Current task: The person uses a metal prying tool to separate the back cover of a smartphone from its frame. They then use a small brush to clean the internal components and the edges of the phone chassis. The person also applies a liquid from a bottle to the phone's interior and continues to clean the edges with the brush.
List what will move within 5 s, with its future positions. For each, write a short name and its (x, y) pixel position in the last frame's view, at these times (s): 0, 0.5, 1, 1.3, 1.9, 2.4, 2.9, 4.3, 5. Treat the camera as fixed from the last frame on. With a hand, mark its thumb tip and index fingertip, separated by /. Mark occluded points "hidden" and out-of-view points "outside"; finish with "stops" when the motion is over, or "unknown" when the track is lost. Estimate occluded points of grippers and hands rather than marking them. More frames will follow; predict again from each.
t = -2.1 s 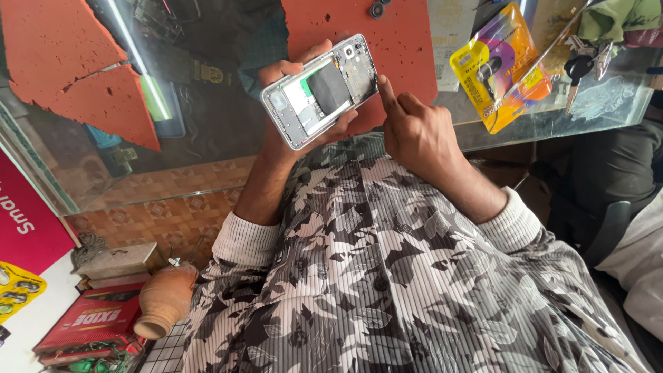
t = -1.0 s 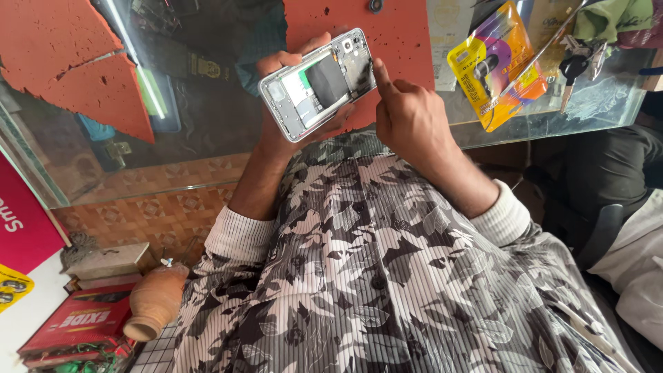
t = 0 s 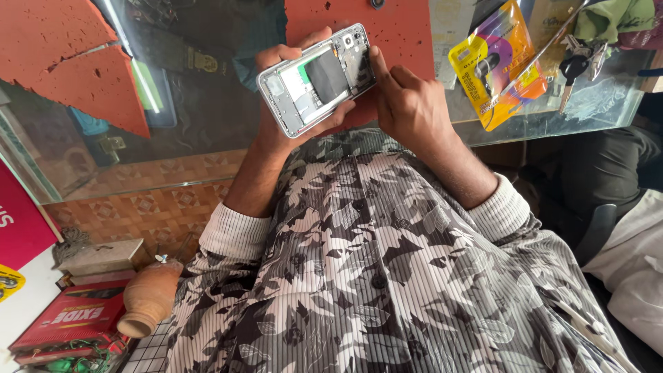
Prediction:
right hand: (385, 91)/(377, 46) (382, 83)/(371, 35) (390, 98)/(377, 55) (398, 118)/(385, 78) (389, 113)/(382, 70) (389, 117)/(383, 70) (390, 117)/(384, 72) (389, 110)/(382, 63) (387, 107)/(380, 61)

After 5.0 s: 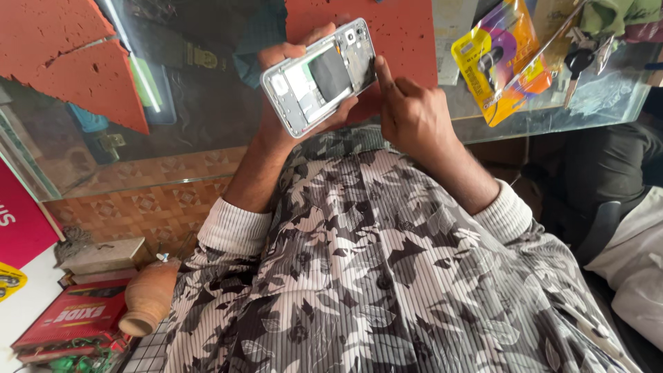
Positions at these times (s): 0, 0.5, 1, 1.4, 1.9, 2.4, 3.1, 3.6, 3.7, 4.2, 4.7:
metal prying tool with black grip: hidden hidden hidden hidden hidden (402, 60) (387, 64) (402, 75) (403, 76) (443, 58) (463, 46)
left hand: (354, 102)/(304, 56) (353, 99)/(300, 50) (355, 97)/(302, 49) (353, 97)/(301, 49) (353, 97)/(299, 49) (353, 106)/(305, 61) (355, 110)/(308, 69) (356, 110)/(308, 67) (357, 111)/(309, 68) (354, 108)/(306, 62) (352, 109)/(301, 56)
right hand: (389, 103)/(382, 56) (386, 99)/(380, 51) (387, 100)/(380, 52) (391, 107)/(380, 63) (395, 74)/(382, 33) (383, 64)/(393, 52) (380, 69)/(394, 60) (393, 80)/(406, 74) (394, 83)/(405, 76) (432, 55)/(428, 67) (437, 36)/(444, 34)

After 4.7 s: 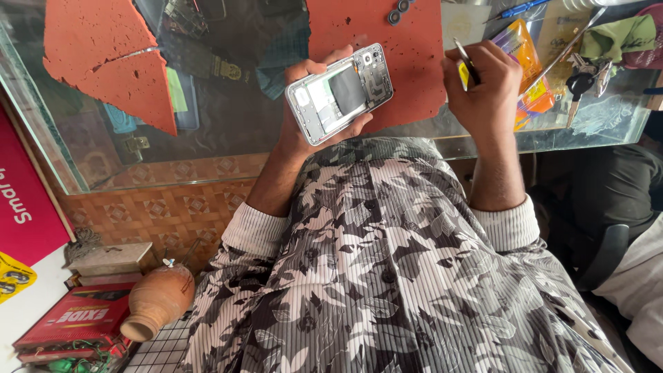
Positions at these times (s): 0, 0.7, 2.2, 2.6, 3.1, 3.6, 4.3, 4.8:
smartphone with exposed internals: (339, 94) (337, 96) (346, 110) (344, 109) (346, 105) (345, 106) (341, 98) (332, 54)
left hand: (367, 122)/(325, 73) (360, 120)/(320, 51) (374, 132)/(330, 82) (374, 133)/(336, 83) (375, 133)/(332, 83) (374, 132)/(330, 82) (363, 123)/(334, 64) (326, 35)/(282, 4)
right hand: (448, 60)/(454, 59) (466, 54)/(477, 26) (403, 114)/(399, 77) (399, 115)/(397, 75) (400, 113)/(400, 71) (399, 113)/(398, 72) (400, 111)/(398, 69) (400, 115)/(394, 74)

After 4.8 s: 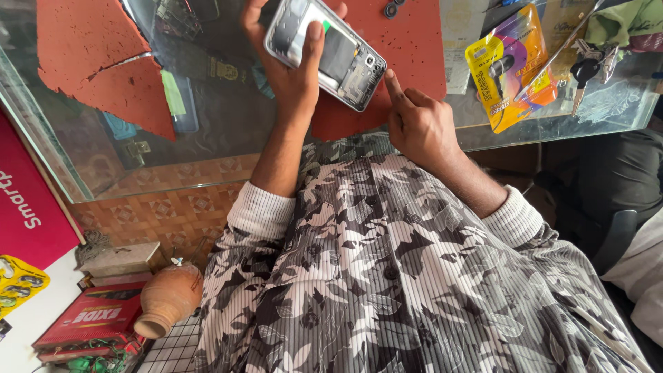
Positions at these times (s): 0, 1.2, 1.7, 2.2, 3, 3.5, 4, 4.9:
smartphone with exposed internals: (325, 50) (323, 60) (338, 75) (350, 87) (356, 85) stops
metal prying tool with black grip: hidden (401, 91) (467, 111) (446, 101) (433, 101) stops
left hand: (318, 31)/(273, 1) (337, 65)/(286, 2) (359, 113)/(306, 52) (370, 128)/(322, 76) (373, 122)/(327, 74) (373, 124)/(327, 77) (373, 123)/(325, 76) (373, 120)/(322, 67)
right hand: (397, 110)/(390, 68) (406, 94)/(400, 68) (455, 83)/(444, 94) (434, 83)/(438, 75) (418, 82)/(422, 71) (417, 81)/(421, 72) (417, 76)/(419, 65) (417, 76)/(418, 67)

